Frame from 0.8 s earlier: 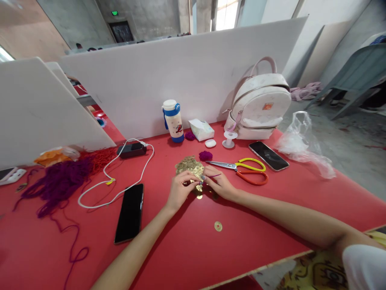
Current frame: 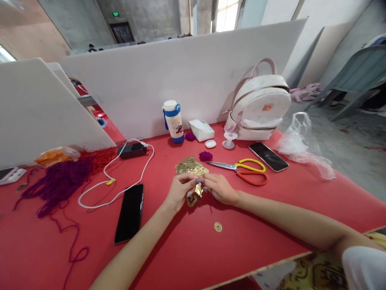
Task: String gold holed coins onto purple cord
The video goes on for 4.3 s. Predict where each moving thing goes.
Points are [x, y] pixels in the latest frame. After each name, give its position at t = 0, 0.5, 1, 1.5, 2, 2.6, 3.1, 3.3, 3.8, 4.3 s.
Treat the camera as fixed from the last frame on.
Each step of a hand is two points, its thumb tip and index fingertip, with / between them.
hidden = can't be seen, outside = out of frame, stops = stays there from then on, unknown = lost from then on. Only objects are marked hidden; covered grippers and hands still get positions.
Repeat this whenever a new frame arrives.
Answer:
purple cord strung with gold coins: [198, 189] [197, 189] [197, 185] [200, 184] [200, 184] [199, 183] [200, 185] [200, 185] [201, 181] [199, 182]
right hand: [203, 185]/[204, 191] [203, 191]/[202, 193] [202, 192]/[202, 196] [208, 176]/[205, 183] [207, 174]/[205, 182] [203, 176]/[200, 176] [201, 180]/[202, 180] [201, 180]/[203, 180] [205, 171]/[204, 174] [209, 168]/[210, 181]

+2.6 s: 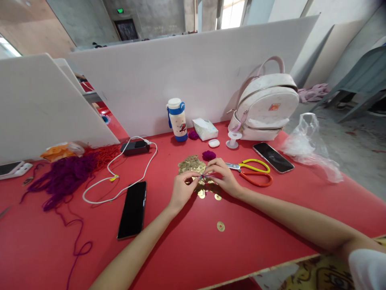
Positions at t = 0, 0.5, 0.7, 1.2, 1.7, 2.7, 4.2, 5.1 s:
left hand: [200, 177]/[204, 177] [202, 179]/[205, 181] [202, 180]/[205, 181] [200, 179]/[202, 177] [199, 176]/[200, 175] [202, 175]/[202, 174] [202, 178]/[202, 178] [200, 176]/[196, 179]
right hand: [206, 175]/[204, 174] [205, 179]/[205, 179] [204, 178]/[206, 179] [208, 170]/[207, 173] [212, 167]/[213, 180] [206, 181]/[208, 174] [199, 186]/[204, 184] [211, 169]/[216, 180]

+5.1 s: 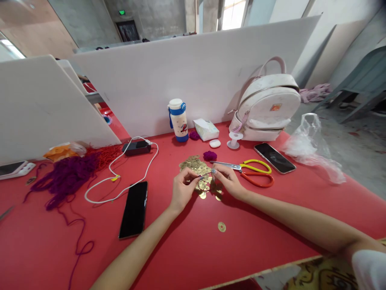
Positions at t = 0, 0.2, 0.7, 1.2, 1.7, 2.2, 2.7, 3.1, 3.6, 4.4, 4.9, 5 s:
left hand: [201, 177]/[197, 179] [201, 176]/[196, 180] [201, 177]/[204, 178] [199, 174]/[195, 181] [201, 174]/[199, 179] [200, 172]/[200, 177] [209, 185]/[209, 190] [199, 175]/[201, 177] [205, 180]/[205, 183] [196, 173]/[197, 174] [202, 178]/[203, 180] [201, 177]/[204, 177]
right hand: [212, 169]/[218, 180] [215, 166]/[220, 176] [214, 164]/[217, 174] [215, 163]/[214, 173] [198, 192]/[198, 188] [204, 179]/[205, 189] [205, 176]/[206, 180] [204, 181]/[206, 185] [207, 172]/[209, 181] [201, 187]/[203, 188] [205, 183]/[204, 189] [208, 176]/[207, 184]

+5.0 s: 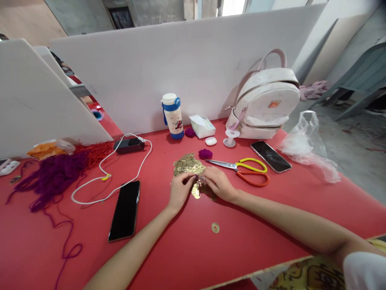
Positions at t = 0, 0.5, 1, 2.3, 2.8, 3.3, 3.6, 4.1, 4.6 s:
right hand: [202, 177]/[201, 184] [205, 169]/[203, 176] [206, 168]/[202, 172] [199, 177]/[200, 176] [198, 179]/[201, 178] [201, 173]/[200, 175] [200, 174]/[200, 176] [202, 170]/[202, 173] [203, 172]/[205, 173]

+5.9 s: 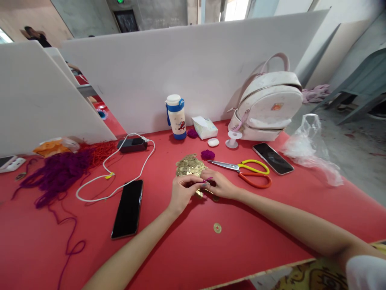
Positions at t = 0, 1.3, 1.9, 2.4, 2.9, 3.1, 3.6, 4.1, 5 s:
purple cord strung with gold coins: [204, 185] [200, 182] [199, 182] [200, 182] [202, 181] [203, 181] [197, 182] [193, 181] [200, 183]
left hand: [205, 182]/[204, 183] [198, 179]/[195, 180] [197, 178]/[193, 179] [199, 180]/[194, 181] [199, 180]/[194, 181] [200, 181]/[200, 176] [197, 176]/[197, 177] [191, 173]/[193, 176] [199, 181]/[201, 183]
right hand: [200, 184]/[203, 188] [201, 179]/[205, 185] [202, 180]/[204, 182] [203, 176]/[209, 185] [211, 172]/[216, 181] [211, 170]/[211, 180] [198, 186]/[199, 184] [200, 182]/[200, 184] [202, 176]/[201, 180]

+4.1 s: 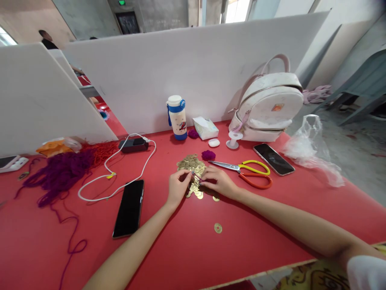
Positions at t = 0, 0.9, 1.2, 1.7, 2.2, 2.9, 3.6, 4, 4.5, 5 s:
purple cord strung with gold coins: [194, 181] [201, 183] [200, 184] [201, 182] [197, 185] [201, 182] stops
left hand: [192, 173]/[193, 176] [200, 181]/[202, 183] [199, 179]/[200, 180] [201, 180]/[202, 182] [197, 177]/[198, 178] [199, 179]/[200, 180] stops
right hand: [201, 182]/[201, 184] [203, 177]/[202, 180] [202, 182]/[202, 184] [205, 174]/[204, 180] [199, 189]/[202, 191] [207, 173]/[203, 177] [207, 174]/[203, 179] [208, 174]/[205, 180] [208, 170]/[207, 177] [209, 168]/[206, 175]

